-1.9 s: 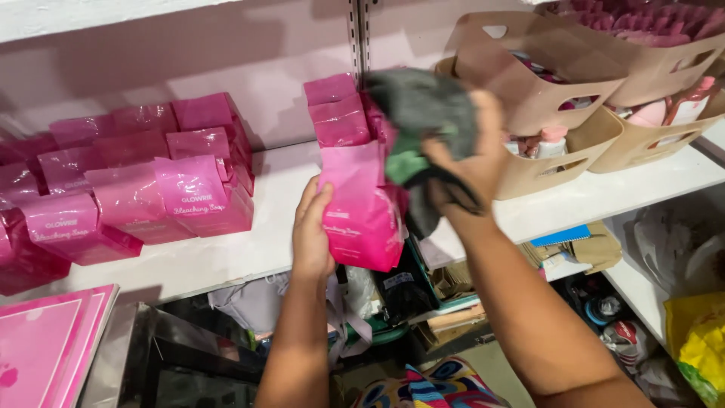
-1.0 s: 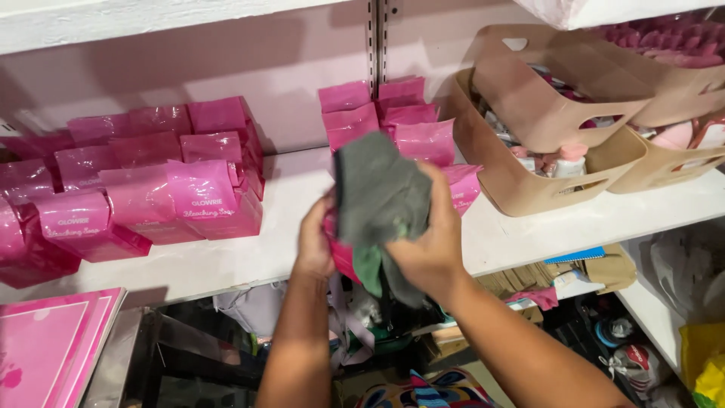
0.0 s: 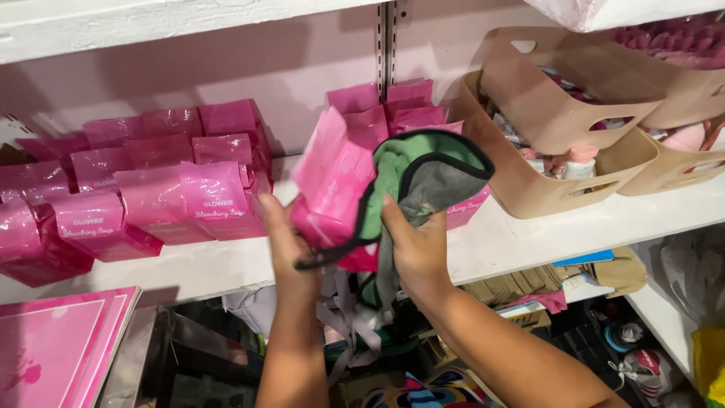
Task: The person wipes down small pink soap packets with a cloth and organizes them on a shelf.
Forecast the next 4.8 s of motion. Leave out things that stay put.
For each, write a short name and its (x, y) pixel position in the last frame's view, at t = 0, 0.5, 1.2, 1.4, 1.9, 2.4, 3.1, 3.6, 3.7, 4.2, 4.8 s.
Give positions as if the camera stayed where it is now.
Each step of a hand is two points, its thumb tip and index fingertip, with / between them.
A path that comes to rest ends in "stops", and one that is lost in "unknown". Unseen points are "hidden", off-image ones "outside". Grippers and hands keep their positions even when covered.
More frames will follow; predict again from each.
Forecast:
gray and green cloth: (413, 190) (398, 169) (425, 185) (449, 162) (446, 176) (551, 185) (497, 233) (506, 245) stops
pink soap packet: (335, 190) (338, 203) (356, 254) (361, 227) (377, 254) (395, 204) (363, 183) (380, 187) (381, 186) (364, 191) (377, 174)
left hand: (266, 192)/(323, 174) (331, 207)/(344, 183) (356, 229)/(371, 225) (339, 215)/(356, 203) (376, 228)/(390, 219) (365, 194)/(387, 190) (346, 184)/(338, 164) (372, 197)/(347, 179) (366, 197)/(349, 180) (357, 211)/(339, 188) (374, 206)/(346, 172)
right hand: (386, 200)/(387, 190) (384, 184)/(394, 154) (417, 186)/(408, 160) (446, 164)/(432, 149) (443, 183)/(439, 154) (533, 192)/(556, 172) (476, 238)/(507, 187) (377, 249)/(385, 219) (375, 242)/(391, 215) (386, 225)/(402, 194) (376, 246)/(386, 198)

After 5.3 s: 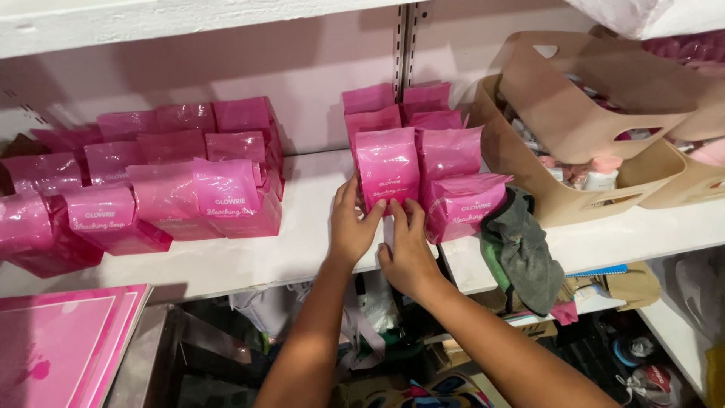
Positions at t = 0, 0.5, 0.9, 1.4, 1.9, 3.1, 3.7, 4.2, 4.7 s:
gray and green cloth: (519, 252) (519, 252) (519, 252) (519, 252) (519, 252) (438, 240) (474, 169) (422, 160) (457, 201)
pink soap packet: (387, 170) (403, 145) stops
pink soap packet: (233, 199) (233, 199) (238, 197) (252, 204) (335, 221) (394, 171) (370, 198) (412, 242) (357, 190)
left hand: (381, 203)/(356, 171) (304, 213)/(282, 189) (261, 213)/(242, 186) (264, 222)/(245, 198) (331, 231)/(323, 208) (362, 189)/(374, 181) (317, 188)/(356, 182) (379, 209)/(402, 207) (315, 176)/(346, 172)
right hand: (382, 247)/(397, 201) (330, 245)/(332, 196) (273, 225)/(279, 173) (272, 224)/(284, 187) (355, 245)/(367, 201) (457, 273)/(450, 233) (488, 177)/(504, 132) (415, 178)/(417, 142) (463, 223)/(491, 175)

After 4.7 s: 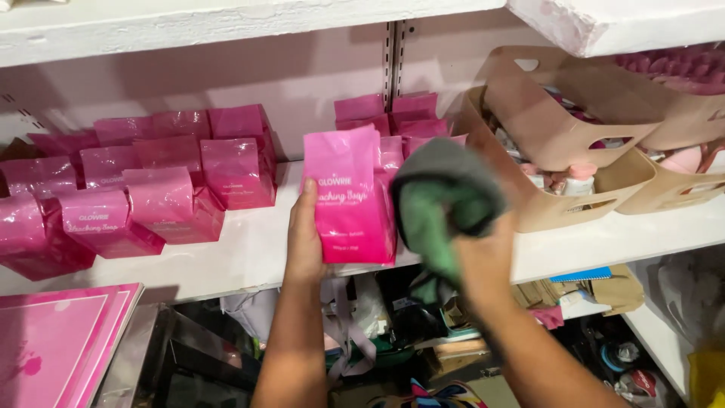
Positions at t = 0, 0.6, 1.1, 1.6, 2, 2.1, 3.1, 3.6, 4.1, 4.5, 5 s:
gray and green cloth: (444, 210) (416, 217) (374, 204) (350, 215) (361, 223) (354, 224) (406, 267) (516, 233) (494, 241) (514, 250) (514, 250)
pink soap packet: (348, 197) (351, 202) (358, 254) (330, 161) (308, 198) (308, 186) (347, 200) (368, 199) (370, 208) (392, 224) (388, 213)
left hand: (307, 183)/(338, 180) (350, 220)/(357, 194) (373, 237)/(364, 193) (318, 207)/(334, 191) (297, 192)/(327, 174) (307, 194)/(341, 180) (308, 188)/(335, 173) (342, 203)/(359, 192) (330, 208)/(354, 197) (353, 214)/(376, 212) (354, 224)/(349, 207)
right hand: (449, 231)/(476, 185) (398, 213)/(403, 196) (395, 216)/(380, 184) (371, 243)/(356, 204) (360, 259)/(374, 206) (354, 261)/(360, 207) (402, 292)/(410, 260) (521, 241)/(554, 222) (509, 252)/(514, 218) (397, 263)/(413, 223) (400, 253)/(417, 221)

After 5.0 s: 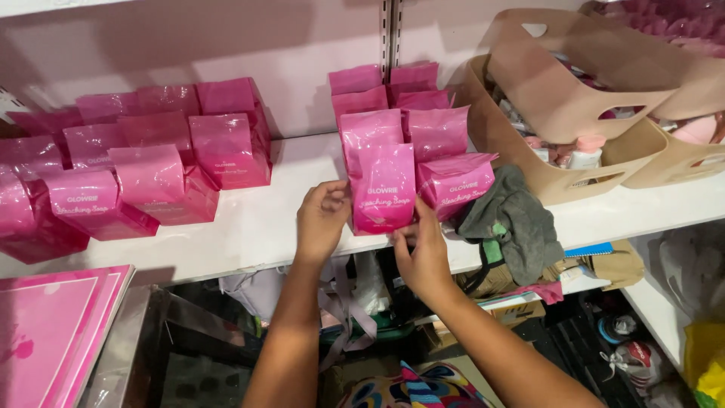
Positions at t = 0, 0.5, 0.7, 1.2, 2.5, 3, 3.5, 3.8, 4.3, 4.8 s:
pink soap packet: (383, 190) (386, 189) (386, 184) (375, 177) stops
pink soap packet: (229, 151) (229, 151) (229, 151) (229, 151) (229, 151) (229, 151) (232, 148) (258, 162) (296, 188) (431, 171)
left hand: (348, 203)/(343, 185) (380, 232)/(352, 196) (385, 219)/(355, 194) (403, 233)/(397, 224) (277, 195)/(251, 167) (253, 183)/(225, 153) (240, 192)/(214, 157) (241, 178)/(227, 161) (267, 202)/(278, 168) (406, 176)/(391, 154)
right hand: (396, 232)/(413, 199) (393, 228)/(402, 225) (389, 222)/(396, 215) (415, 238)/(418, 231) (307, 237)/(300, 215) (256, 183)/(257, 142) (252, 176)/(261, 135) (273, 190)/(285, 153) (314, 221)/(327, 166) (455, 208)/(499, 145)

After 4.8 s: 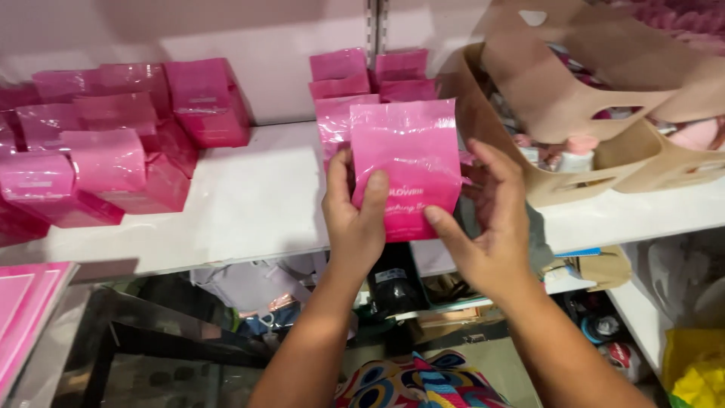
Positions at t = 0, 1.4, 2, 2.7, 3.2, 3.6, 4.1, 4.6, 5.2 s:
gray and green cloth: (537, 236) (420, 179) (480, 153) (503, 181) (588, 137) (510, 203) (416, 241) (371, 230) (427, 236)
pink soap packet: (406, 170) (450, 97) (408, 185) (431, 203) (434, 206) (423, 189) (393, 123) (361, 133) (372, 167)
left hand: (380, 174)/(367, 150) (383, 160)/(411, 134) (397, 179)/(395, 153) (416, 182)/(425, 168) (452, 246)/(416, 177) (428, 217)/(392, 169) (359, 151)/(342, 148) (316, 152)/(364, 151) (324, 155)/(370, 146)
right hand: (429, 210)/(477, 145) (419, 234)/(403, 187) (477, 164)/(486, 134) (488, 155)/(498, 128) (630, 97)/(653, 69) (536, 208)/(505, 180) (404, 267)/(416, 184) (364, 238)/(357, 215) (413, 245)/(439, 219)

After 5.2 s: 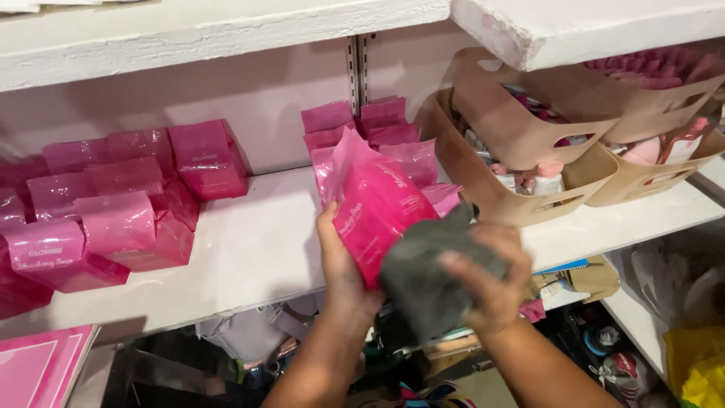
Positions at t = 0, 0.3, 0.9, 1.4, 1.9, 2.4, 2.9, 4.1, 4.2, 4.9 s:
gray and green cloth: (436, 272) (509, 224) (471, 228) (484, 252) stops
pink soap packet: (376, 210) (347, 200) (256, 198) (272, 197) (280, 171) (290, 153) stops
pink soap packet: (207, 160) (207, 160) (207, 160) (207, 160) (207, 160) (207, 160) (207, 160) (261, 235) (268, 246) (444, 191)
left hand: (329, 202)/(372, 190) (293, 196)/(328, 180) (226, 204)/(229, 190) (269, 205)/(236, 189) (284, 198)/(268, 195) (286, 190)/(277, 179) (266, 190)/(248, 171) (247, 249)/(223, 242) (240, 250)/(216, 240) (416, 213)/(418, 196)
right hand: (424, 282)/(448, 257) (513, 219)/(549, 204) (466, 247)/(495, 201) (303, 261)/(285, 221) (292, 229)/(287, 200) (291, 191)/(300, 179) (285, 194)/(295, 173) (271, 265)/(291, 218) (283, 284)/(295, 224) (535, 199)/(512, 181)

